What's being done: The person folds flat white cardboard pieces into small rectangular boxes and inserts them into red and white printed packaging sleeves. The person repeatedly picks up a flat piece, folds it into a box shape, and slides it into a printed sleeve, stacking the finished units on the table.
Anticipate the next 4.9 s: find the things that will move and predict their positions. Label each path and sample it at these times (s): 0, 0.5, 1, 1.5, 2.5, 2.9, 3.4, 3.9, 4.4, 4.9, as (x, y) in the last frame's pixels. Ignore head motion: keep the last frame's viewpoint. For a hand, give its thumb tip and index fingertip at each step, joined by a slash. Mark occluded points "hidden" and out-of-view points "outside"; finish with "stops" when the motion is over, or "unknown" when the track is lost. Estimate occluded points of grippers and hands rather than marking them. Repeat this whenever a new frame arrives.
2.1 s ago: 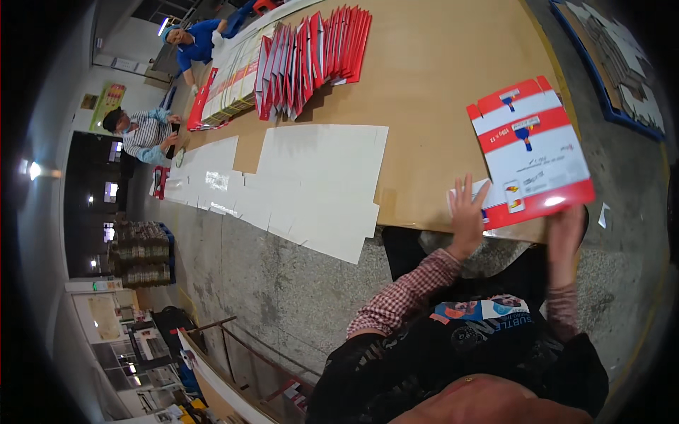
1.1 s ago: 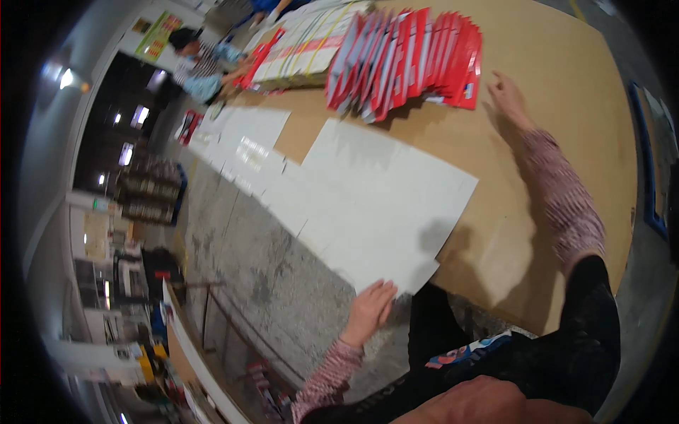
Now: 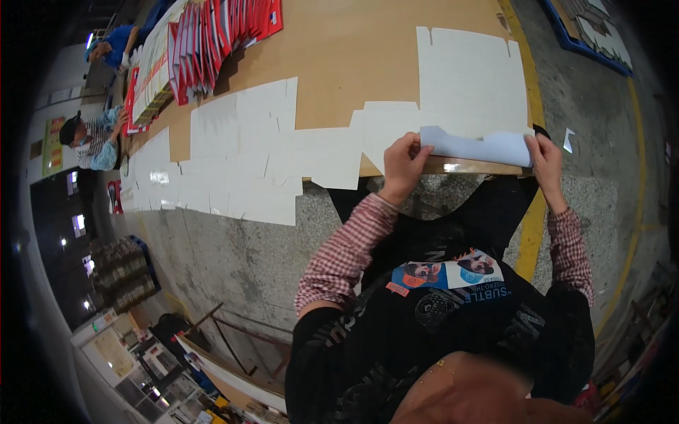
red and white printed carton: (462, 114) (474, 117) (497, 124) (481, 106) (449, 120) (452, 117) (454, 110) (453, 101) (366, 52) (274, 21)
left hand: (423, 160)/(426, 146) (396, 162)/(389, 138) (465, 207)/(478, 154) (399, 181)/(397, 171) (339, 183)/(320, 182) (424, 184)/(403, 132) (424, 169)/(413, 128) (410, 147)/(411, 123) (318, 177)/(294, 164) (288, 210)/(278, 194)
right hand: (523, 146)/(527, 148) (502, 152)/(505, 120) (560, 174)/(566, 162) (485, 154)/(492, 113) (419, 191)/(400, 165) (442, 181)/(418, 154) (442, 177)/(429, 142) (540, 138)/(535, 127) (459, 39)/(444, 21) outside

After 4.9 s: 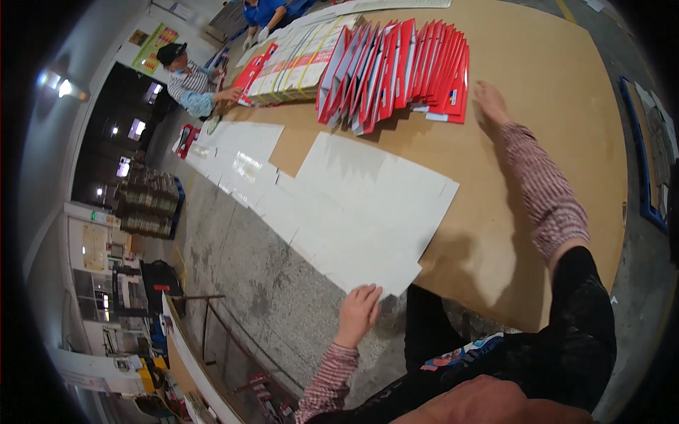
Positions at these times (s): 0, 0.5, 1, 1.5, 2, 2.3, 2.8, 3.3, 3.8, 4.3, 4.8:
red and white printed carton: (361, 217) (541, 304) (564, 296) (563, 291) (599, 314) (566, 273) (587, 284) (557, 272) (560, 296) (566, 293) (566, 285)
left hand: (379, 304)/(380, 286) (499, 365)/(530, 335) (516, 332)/(538, 322) (503, 314)/(510, 289) (538, 375)/(569, 331) (481, 323)/(506, 293) (507, 307)/(500, 305) (469, 294)/(473, 282) (446, 309)/(418, 292) (510, 341)/(524, 290) (516, 325)/(529, 287)
right hand: (474, 87)/(475, 79) (576, 347)/(578, 332) (569, 325)/(572, 311) (567, 323)/(578, 306) (600, 342)/(611, 323) (565, 317)/(573, 291) (565, 322)/(584, 291) (517, 313)/(522, 285) (502, 341)/(500, 317) (532, 340)/(533, 309) (524, 341)/(535, 307)

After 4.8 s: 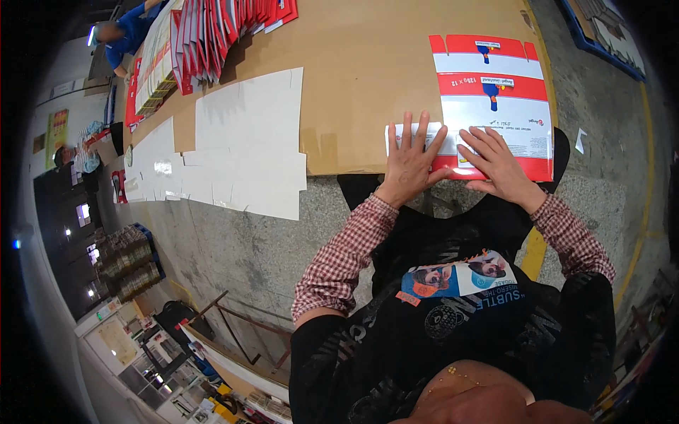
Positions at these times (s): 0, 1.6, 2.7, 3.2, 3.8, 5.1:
red and white printed carton: (490, 111) outside stops
red and white printed carton: (246, 146) (218, 149) (475, 114) (475, 122) (499, 131) (527, 125)
left hand: (452, 172)/(444, 126) (289, 202)/(284, 185) (458, 183)/(475, 155) (399, 197)/(388, 188) (362, 182)/(343, 166) (455, 161)/(454, 133)
right hand: (469, 187)/(460, 145) outside (544, 143)/(559, 117) (550, 136)/(550, 129) (555, 158)/(555, 150) (514, 178)/(511, 147)

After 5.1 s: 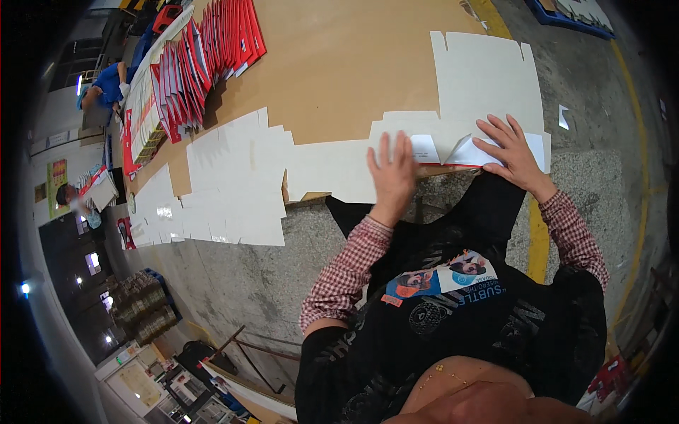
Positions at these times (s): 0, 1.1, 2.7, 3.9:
red and white printed carton: (475, 114) (424, 109) (423, 118) (353, 105)
left hand: (422, 167)/(414, 140) (383, 170)/(371, 167) (417, 186)/(386, 133) (309, 197)/(288, 183)
right hand: (483, 170)/(474, 140) (448, 156)/(440, 114) (441, 171)/(418, 138) (443, 64)/(425, 44)

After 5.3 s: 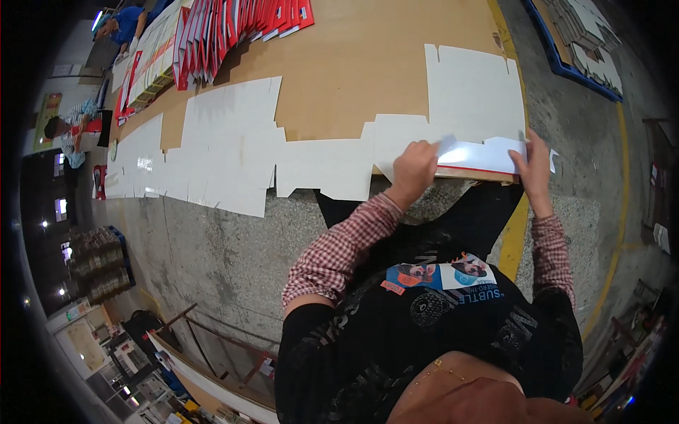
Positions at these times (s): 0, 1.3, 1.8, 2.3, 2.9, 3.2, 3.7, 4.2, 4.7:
red and white printed carton: (465, 122) (456, 108) (443, 113) (442, 122) (445, 115) (445, 115) (449, 110) (390, 113) (300, 4)
left hand: (435, 163)/(439, 150) (385, 184)/(385, 165) (361, 168)/(351, 162) (330, 184)/(298, 174) (411, 186)/(393, 129) (414, 175)/(401, 130) (403, 144)/(407, 122) (329, 166)/(311, 145) (264, 212)/(255, 196)
right hand: (515, 150)/(524, 133) (464, 154)/(455, 118) (443, 164)/(440, 141) (410, 195)/(395, 168) (441, 171)/(421, 140) (430, 179)/(421, 145) (512, 147)/(517, 137) (463, 102)/(450, 80) outside

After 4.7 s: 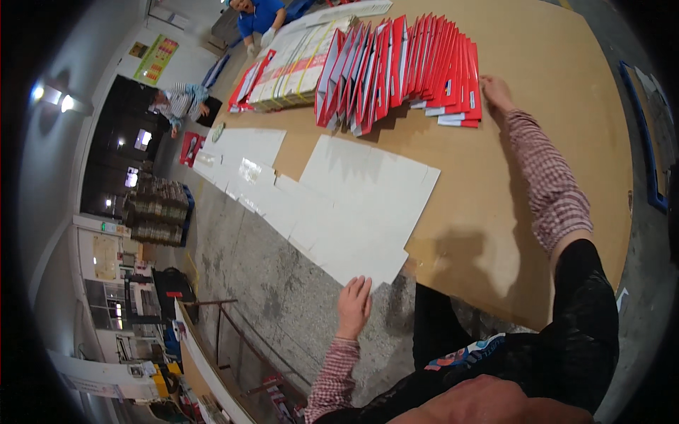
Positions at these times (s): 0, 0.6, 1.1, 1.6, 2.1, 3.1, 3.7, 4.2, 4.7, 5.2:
red and white printed carton: (467, 85) (483, 119) stops
red and white printed carton: (352, 214) (560, 299) (574, 289) (578, 289) (567, 274) (569, 278) (571, 286) (568, 284) (577, 282) (578, 278)
left hand: (369, 296)/(369, 279) (511, 342)/(535, 327) (513, 325)/(537, 314) (528, 331)/(552, 311) (496, 328)/(521, 306) (491, 295)/(497, 284) (461, 282)/(441, 261) (448, 283)/(436, 279) (517, 328)/(529, 272) (529, 297)/(539, 268)
right hand: (481, 82)/(480, 78) (586, 351)/(590, 335) (569, 323)/(577, 302) (599, 320)/(623, 306) (559, 310)/(569, 280) (515, 314)/(521, 281) (511, 337)/(512, 308) (510, 331)/(511, 298) (545, 322)/(551, 292) (538, 325)/(547, 297)

